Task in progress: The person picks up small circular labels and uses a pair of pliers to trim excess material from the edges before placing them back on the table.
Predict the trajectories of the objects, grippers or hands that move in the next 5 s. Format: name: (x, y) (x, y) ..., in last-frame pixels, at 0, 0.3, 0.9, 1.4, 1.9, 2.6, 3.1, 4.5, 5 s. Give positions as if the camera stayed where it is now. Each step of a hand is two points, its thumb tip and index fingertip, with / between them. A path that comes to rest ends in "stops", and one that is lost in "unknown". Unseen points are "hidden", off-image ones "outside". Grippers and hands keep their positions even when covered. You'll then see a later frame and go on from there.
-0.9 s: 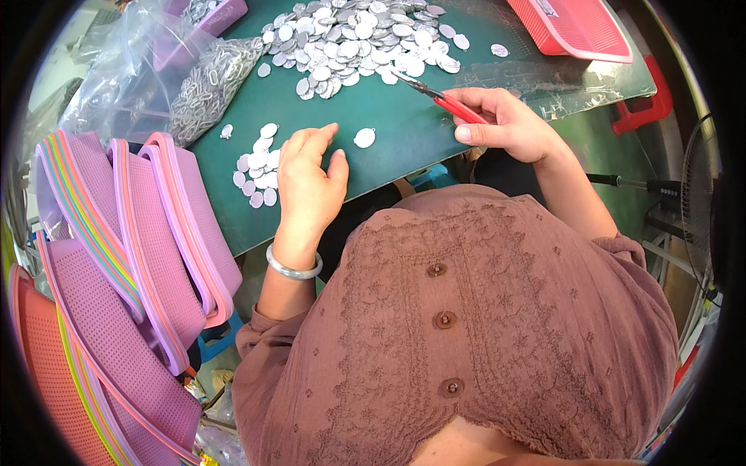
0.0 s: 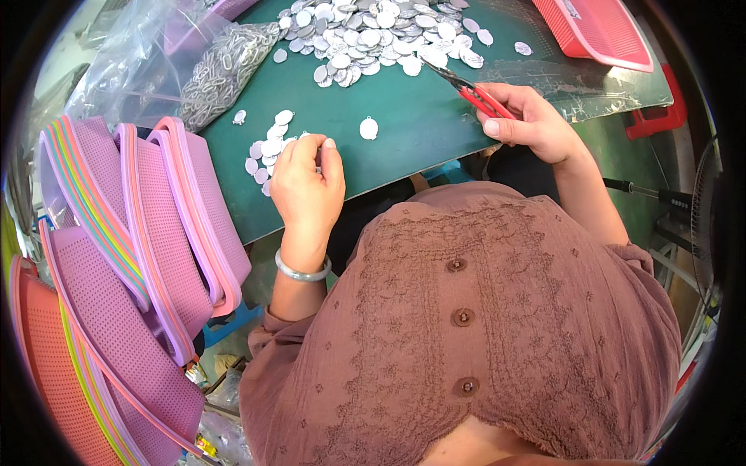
red-handled pliers: (470, 90) (468, 84) (466, 82) (467, 101) (457, 105) (456, 106) (459, 111) (465, 94) (465, 95)
small silver oval label: hidden hidden (342, 72) (374, 77) (394, 86) (394, 89) (394, 90) (375, 98) (380, 116)
left hand: (331, 144)/(328, 146) (369, 161)/(370, 141) (347, 78)/(343, 60) (376, 73)/(376, 75) (399, 90)/(397, 79) (398, 89)/(397, 85) (399, 90)/(400, 83) (347, 102)/(373, 93) (367, 139)/(373, 126)
right hand: (485, 130)/(462, 100) (493, 125)/(467, 99) (492, 121)/(466, 94) (477, 135)/(455, 100) (464, 144)/(448, 100) (463, 142)/(448, 102) (464, 145)/(447, 109) (476, 131)/(455, 103) (479, 133)/(457, 101)

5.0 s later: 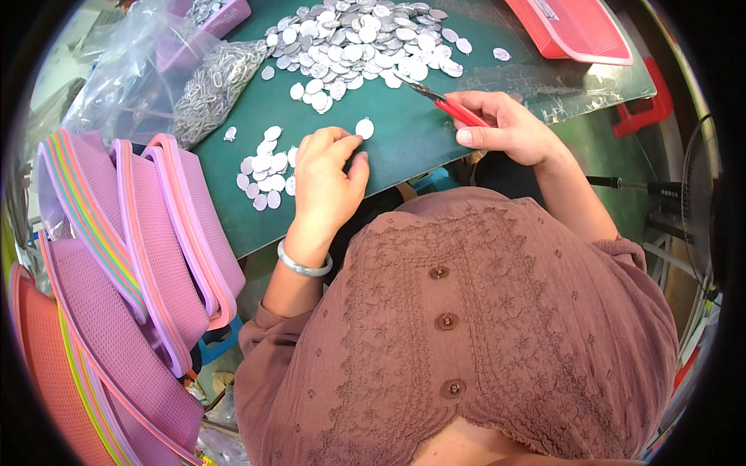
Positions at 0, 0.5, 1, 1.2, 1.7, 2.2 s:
red-handled pliers: (445, 104) (446, 102) (452, 86) (454, 83) (463, 92) (529, 99)
small silver oval label: (365, 128) (364, 128) (331, 143) (319, 149) stops
small silver oval label: hidden hidden hidden hidden (416, 86) (511, 63)
left hand: (353, 151)/(358, 138) (363, 136)/(355, 121) (350, 112)/(337, 106) (394, 88)/(375, 80) (419, 90)/(408, 94) (502, 62)/(495, 61)
right hand: (460, 140)/(438, 110) (460, 137)/(437, 110) (467, 119)/(442, 99) (469, 116)/(445, 98) (486, 138)/(452, 98) (553, 151)/(512, 106)

